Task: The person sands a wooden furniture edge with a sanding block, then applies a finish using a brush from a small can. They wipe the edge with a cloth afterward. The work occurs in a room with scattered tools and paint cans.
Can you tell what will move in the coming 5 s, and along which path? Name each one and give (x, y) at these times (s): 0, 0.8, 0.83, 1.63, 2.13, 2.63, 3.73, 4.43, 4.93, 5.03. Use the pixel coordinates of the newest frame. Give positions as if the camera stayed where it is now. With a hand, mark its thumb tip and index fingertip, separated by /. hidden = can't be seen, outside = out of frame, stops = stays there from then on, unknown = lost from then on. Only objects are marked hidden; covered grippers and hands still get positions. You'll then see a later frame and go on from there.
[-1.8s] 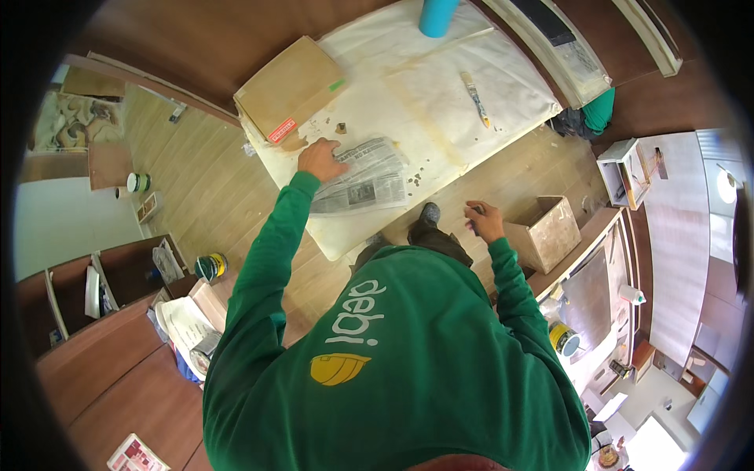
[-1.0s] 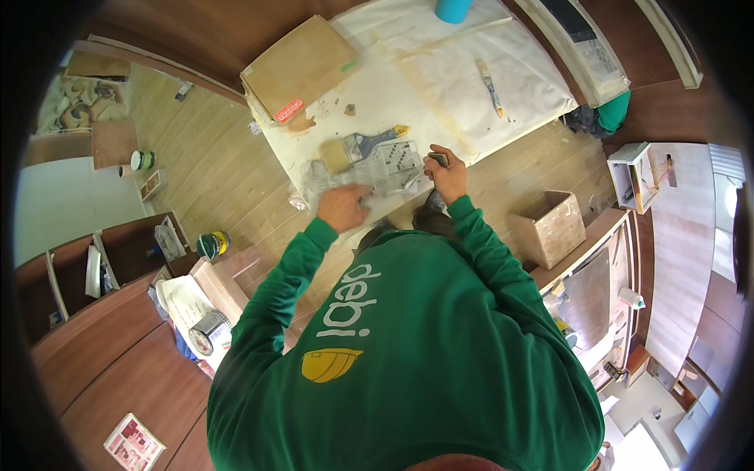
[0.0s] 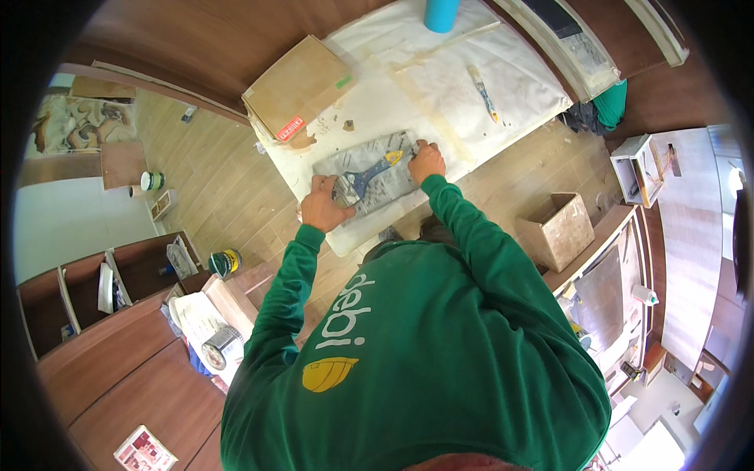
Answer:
folded newspaper: (366, 172) (368, 150) stops
dark folded sandpaper block: (439, 191) (465, 208) (468, 209) (393, 164) (390, 174) (386, 176) (389, 178) (383, 177) stops
small brown sandpaper scrap: (349, 125) (344, 125) (344, 125) (359, 171) (367, 172) (350, 175) (360, 169) hidden hidden hidden
left hand: (351, 210)/(335, 177) (347, 128)/(342, 120) (347, 128)/(342, 121) (382, 168)/(372, 165) (386, 172)/(385, 167) (370, 176)/(367, 169) (371, 170)/(364, 163) stops
right hand: (415, 159)/(419, 145) (458, 211)/(458, 204) (461, 210)/(461, 202) (395, 152)/(392, 154) (388, 162)/(388, 156) (399, 161)/(394, 154) (390, 155)/(387, 165) (391, 154)/(376, 161) (387, 158)/(375, 162) (384, 159)/(373, 160)

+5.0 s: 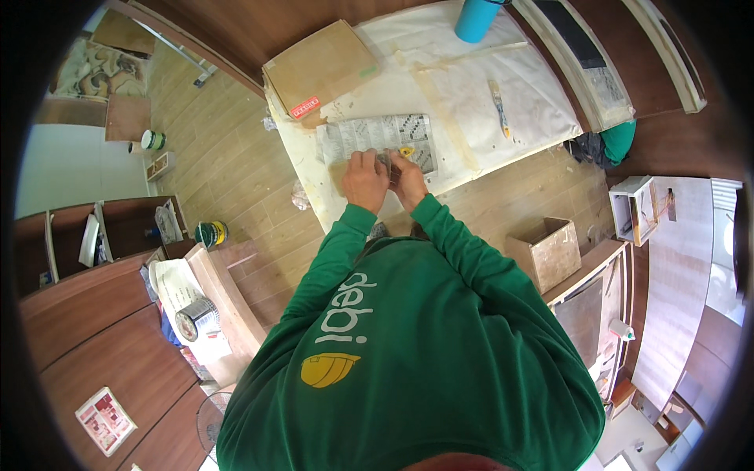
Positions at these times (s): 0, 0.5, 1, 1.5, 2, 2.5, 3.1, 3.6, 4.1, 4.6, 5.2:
dark folded sandpaper block: (389, 168) (385, 169) (382, 173) (385, 172) (376, 176) (382, 174) (361, 140) stops
narrow paintbrush with yellow tip: (500, 108) (500, 108) (500, 108) (500, 108) (500, 108) (500, 108) (498, 109) (398, 165) (438, 174) (405, 124) (405, 124)
left hand: (377, 162)/(372, 151) (370, 158)/(366, 152) (370, 159)/(367, 155) (373, 163)/(369, 162) (373, 178)/(375, 183) (373, 173)/(375, 171) (346, 170)/(332, 161) (374, 163)/(381, 169) (311, 170)/(318, 170) (348, 239)/(353, 235) (401, 333)/(429, 297)
right hand: (393, 152)/(381, 152) (388, 157)/(380, 152) (384, 160)/(383, 156) (386, 159)/(389, 155) (385, 163)/(383, 168) (398, 164)/(399, 172) (495, 122)/(503, 121) (423, 177)/(417, 182) (448, 186)/(444, 190) (446, 187)/(453, 180) (471, 286)/(469, 287)

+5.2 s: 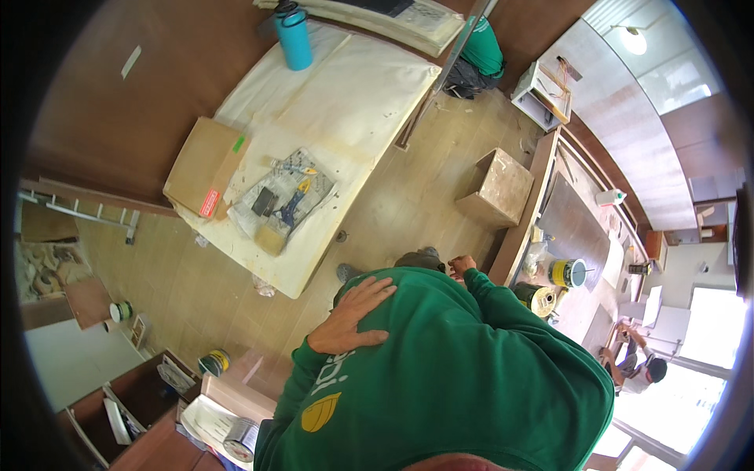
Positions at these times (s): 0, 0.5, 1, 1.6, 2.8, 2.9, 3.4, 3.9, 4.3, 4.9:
left hand: (385, 330)/(389, 285) (459, 270)/(453, 258) (463, 220)/(456, 206) (401, 61)/(390, 57) (427, 75)/(403, 66) (390, 71)/(374, 65) (396, 82)/(394, 78) (418, 90)/(408, 81) (452, 65)/(428, 54) (442, 223)/(432, 225)
right hand: (447, 260)/(445, 263) (480, 255)/(478, 255) (498, 265)/(495, 267) (516, 254)/(512, 254) (531, 257)/(528, 258) (535, 260)/(532, 262) (533, 246)/(530, 248) (534, 245)/(531, 247) (534, 250)/(530, 252) (520, 238)/(517, 239)

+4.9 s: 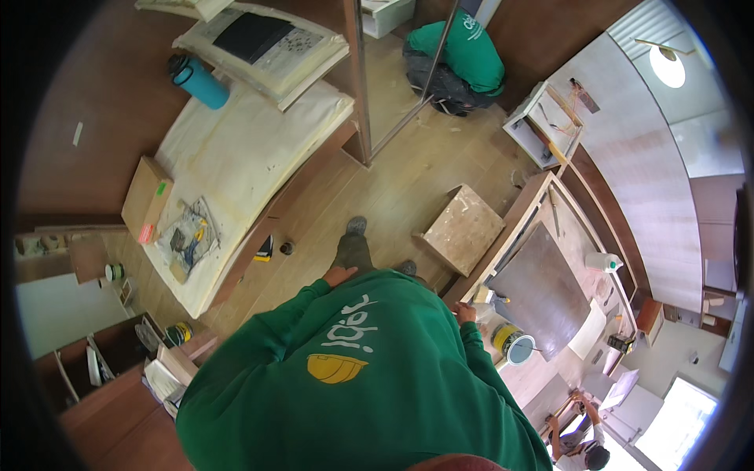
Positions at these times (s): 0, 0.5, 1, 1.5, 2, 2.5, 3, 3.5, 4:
left hand: (355, 272)/(350, 269) (274, 285)/(276, 285) (195, 239)/(185, 229) (188, 232)/(178, 224) (221, 250)/(217, 241) (313, 326)/(320, 324) (293, 289)/(289, 292) (308, 288)/(304, 283) (284, 265)/(282, 261)
right hand: (456, 301)/(455, 300) (456, 267)/(452, 266) (417, 255)/(416, 252) (408, 276)/(407, 278) (371, 302)/(379, 302) (371, 345)/(376, 338) (401, 375)/(399, 373) (396, 369)/(394, 367) (400, 358)/(399, 355)

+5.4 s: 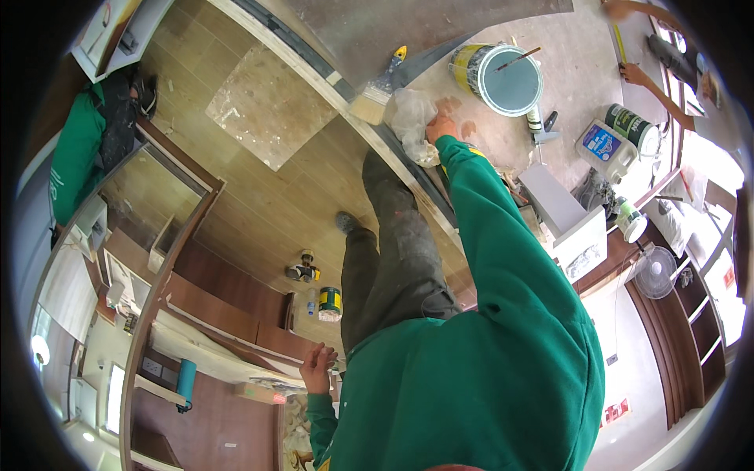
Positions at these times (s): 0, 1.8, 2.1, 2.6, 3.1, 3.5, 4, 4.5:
clear crumpled plastic bag: (413, 122) (301, 247) (310, 281) (370, 346) (419, 376) (436, 383) (474, 361) (493, 395)
left hand: (324, 350)/(324, 344) (299, 270)/(287, 246) (290, 245)/(294, 232) (342, 341)/(351, 340) (405, 375)/(428, 369) (425, 373)/(441, 364) (468, 350)/(467, 348) (503, 382)/(488, 377)
right hand: (428, 125)/(430, 119) (319, 288)/(316, 264) (326, 309)/(318, 271) (387, 329)/(384, 300) (423, 351)/(422, 337) (436, 367)/(431, 360) (466, 383)/(471, 373) (496, 381)/(491, 374)

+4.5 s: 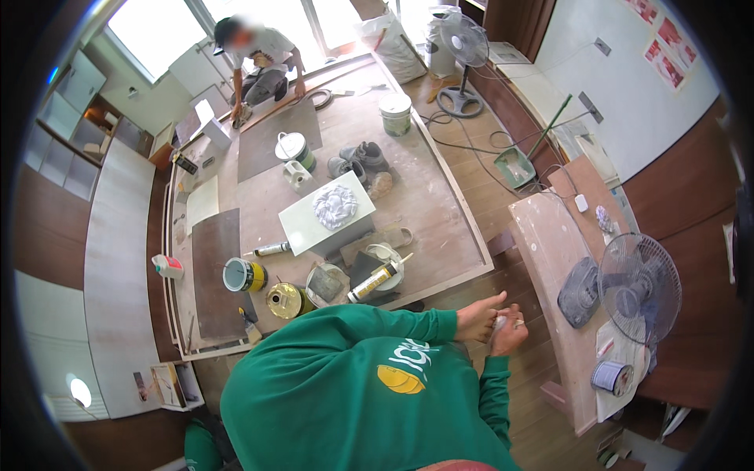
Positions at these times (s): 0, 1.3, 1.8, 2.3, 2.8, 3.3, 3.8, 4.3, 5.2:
clear crumpled plastic bag: (500, 326) (385, 276) (417, 211) outside (454, 65) hidden hidden hidden hidden
left hand: (505, 298)/(510, 319) (353, 262)/(377, 262) (398, 242)/(395, 239) (406, 330)/(400, 337) (421, 353)/(427, 359) (390, 346)/(395, 352) (448, 385)/(455, 385) (480, 392)/(481, 393) (449, 412)/(454, 408)
right hand: (515, 306)/(502, 313) (398, 290)/(385, 267) (417, 219)/(406, 197) outside (464, 123)/(470, 116) (498, 256)/(499, 258) (422, 183)/(421, 184) (414, 298)/(414, 296) (334, 338)/(337, 336)

